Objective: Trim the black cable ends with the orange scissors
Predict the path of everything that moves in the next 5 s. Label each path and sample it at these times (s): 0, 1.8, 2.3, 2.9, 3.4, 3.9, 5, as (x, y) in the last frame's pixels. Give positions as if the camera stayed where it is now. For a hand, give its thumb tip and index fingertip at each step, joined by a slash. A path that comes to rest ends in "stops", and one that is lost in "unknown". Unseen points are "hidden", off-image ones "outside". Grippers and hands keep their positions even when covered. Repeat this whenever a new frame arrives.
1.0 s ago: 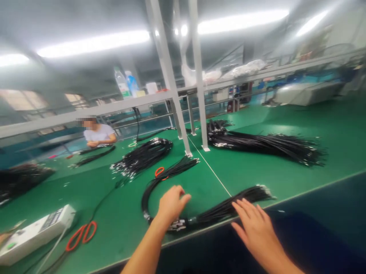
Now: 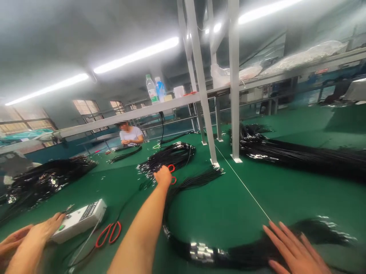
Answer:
orange scissors: (170, 172) hidden hidden outside outside outside outside
U-shaped black cable bundle: (200, 253) (194, 250) (196, 247) (200, 256) (201, 255) (195, 252) (225, 273)
left hand: (171, 174)/(167, 170) (277, 272)/(264, 241) (264, 237)/(256, 234) (274, 245)/(266, 240) (259, 231)/(252, 226) (246, 222)/(238, 223) unknown

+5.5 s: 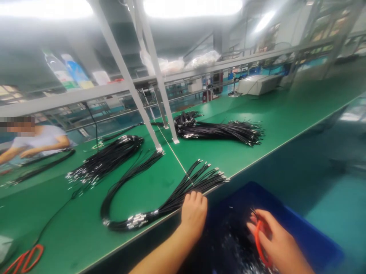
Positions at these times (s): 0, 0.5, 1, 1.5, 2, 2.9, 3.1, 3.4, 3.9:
orange scissors: (259, 236) (209, 194) (285, 238) (274, 262) (289, 253) (294, 240) (291, 249) (292, 267) (282, 259)
single black cable: hidden (188, 209) (206, 218) (198, 225) (203, 220) (223, 219) (221, 216) (209, 217) (201, 211)
left hand: (210, 205)/(209, 203) (222, 222)/(221, 219) (248, 242)/(252, 245) (234, 241)/(241, 247) (245, 233)/(253, 241) (177, 191)/(177, 196) (191, 196)/(191, 194) (250, 250)/(262, 241) (244, 236)/(243, 241)
right hand: (251, 221)/(252, 215) (210, 193)/(205, 187) (265, 214)/(268, 211) (247, 236)/(255, 235) (258, 229)/(267, 229) (264, 219)/(275, 222) (258, 222)/(270, 223) (254, 234)/(270, 234) (253, 230)/(264, 228)

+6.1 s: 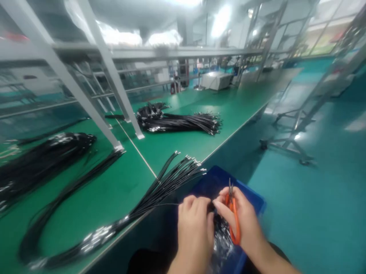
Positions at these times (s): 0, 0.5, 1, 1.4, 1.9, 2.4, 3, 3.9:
orange scissors: (233, 212) (234, 221) (228, 222) (227, 222) (219, 226) (224, 218) (225, 215) (226, 223)
single black cable: (170, 204) (166, 214) (164, 214) (162, 215) (162, 212) (162, 211) (159, 211) (156, 212)
left hand: (205, 212)/(212, 208) (207, 214)/(206, 221) (209, 219)/(206, 224) (207, 220)/(203, 226) (203, 210)/(198, 216) (201, 206)/(198, 211) (201, 211)/(201, 204) (201, 216)/(196, 220)
right hand: (211, 198)/(220, 195) (215, 205)/(221, 199) (208, 207)/(215, 201) (207, 206)/(214, 205) (201, 212)/(208, 208) (207, 207)/(211, 201) (208, 205)/(211, 197) (207, 206)/(211, 206)

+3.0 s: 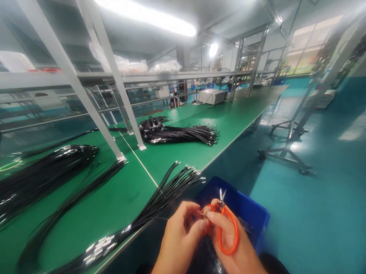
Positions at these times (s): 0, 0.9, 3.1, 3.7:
orange scissors: (225, 221) (227, 228) (213, 239) (218, 238)
left hand: (203, 219)/(202, 212) (203, 222)/(198, 227) (200, 218)/(202, 221) (201, 218)/(204, 218)
right hand: (209, 211)/(212, 203) (208, 212)/(212, 212) (199, 236)/(206, 238) (205, 239)/(213, 231)

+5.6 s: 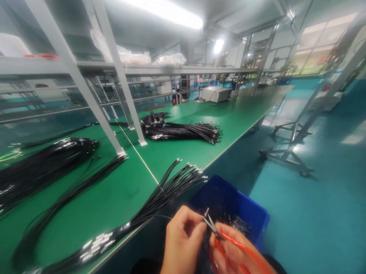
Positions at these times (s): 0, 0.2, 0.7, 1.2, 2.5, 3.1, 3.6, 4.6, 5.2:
orange scissors: (224, 242) (224, 240) (226, 249) (241, 244) (246, 217) (225, 225) (225, 220) (185, 201) (219, 222)
left hand: (201, 222)/(202, 228) (202, 222)/(203, 228) (200, 222)/(201, 229) (202, 219)/(209, 225) (167, 211)/(172, 212) (160, 207)/(164, 210) (160, 201)/(160, 207) (155, 188)/(153, 188) (165, 199)/(166, 201)
right hand: (225, 241)/(213, 240) (225, 239)/(211, 238) (220, 256)/(216, 247) (244, 248)/(225, 243) (241, 221)/(234, 209) (210, 211)/(214, 208) (211, 210)/(216, 207) (183, 193)/(182, 187) (208, 207)/(209, 205)

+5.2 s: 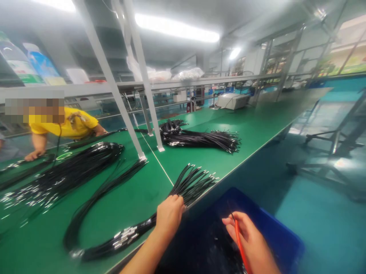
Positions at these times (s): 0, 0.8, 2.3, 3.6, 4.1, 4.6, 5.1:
orange scissors: (238, 237) (259, 240) (250, 244) (248, 239) (248, 240) (234, 241) (227, 251)
single black cable: hidden (185, 218) (181, 221) (180, 219) (178, 218) (177, 218) (175, 215)
left hand: (181, 205)/(182, 208) (221, 220)/(231, 221) (228, 224)/(225, 226) (221, 229)/(224, 239) (220, 225)/(215, 231) (218, 224)/(219, 226) (212, 219)/(212, 221)
right hand: (226, 220)/(228, 218) (238, 226)/(243, 220) (231, 225)/(234, 221) (229, 216)/(232, 217) (227, 218)/(236, 215) (226, 227)/(226, 224) (211, 250)/(213, 245)

